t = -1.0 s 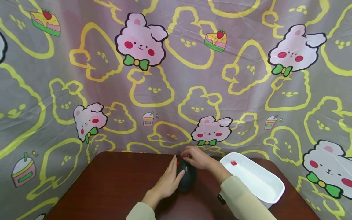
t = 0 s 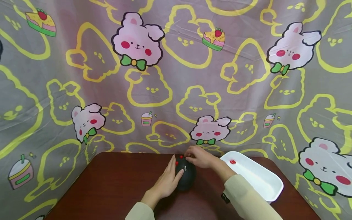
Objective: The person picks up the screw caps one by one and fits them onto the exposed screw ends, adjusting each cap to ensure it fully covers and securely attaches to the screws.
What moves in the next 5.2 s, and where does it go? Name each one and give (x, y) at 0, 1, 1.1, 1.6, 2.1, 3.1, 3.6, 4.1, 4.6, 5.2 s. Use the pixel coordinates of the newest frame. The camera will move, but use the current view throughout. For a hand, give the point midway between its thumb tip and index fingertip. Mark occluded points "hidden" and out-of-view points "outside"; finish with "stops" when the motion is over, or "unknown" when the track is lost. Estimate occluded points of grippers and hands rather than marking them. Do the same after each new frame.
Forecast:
right hand: (185, 159) (203, 158) (206, 158) (217, 156) (225, 157) (234, 162) (235, 164) (236, 167) (233, 167) (232, 166)

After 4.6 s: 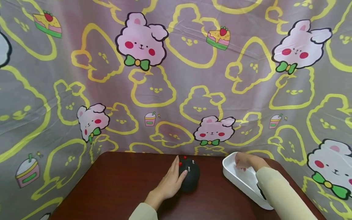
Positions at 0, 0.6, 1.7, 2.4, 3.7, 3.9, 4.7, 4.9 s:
red screw cap: (235, 166) (234, 166) (229, 159) hidden (203, 154) (201, 155) (194, 159) (193, 159)
right hand: (238, 169) (236, 168) (229, 159) (222, 157) (202, 156) (200, 156) (193, 160) (192, 161)

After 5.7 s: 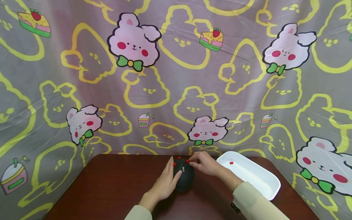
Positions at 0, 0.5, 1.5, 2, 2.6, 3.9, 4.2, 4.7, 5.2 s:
red screw cap: (231, 163) (231, 163) (231, 163) (231, 163) (231, 163) (231, 163) (230, 165) (230, 170) (233, 168)
right hand: (188, 165) (194, 166) (216, 159) (224, 157) (230, 160) (233, 165) (233, 166) (234, 172) (235, 169)

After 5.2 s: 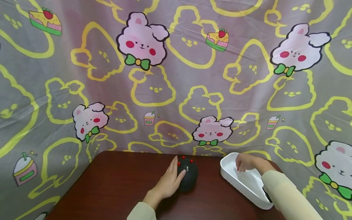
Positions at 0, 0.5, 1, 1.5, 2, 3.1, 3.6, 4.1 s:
red screw cap: (238, 170) (235, 164) (232, 158) (226, 155) (219, 153) (196, 160) (188, 165) (186, 168)
right hand: (240, 172) (236, 165) (234, 162) (226, 158) (217, 156) (195, 163) (187, 166) (185, 170)

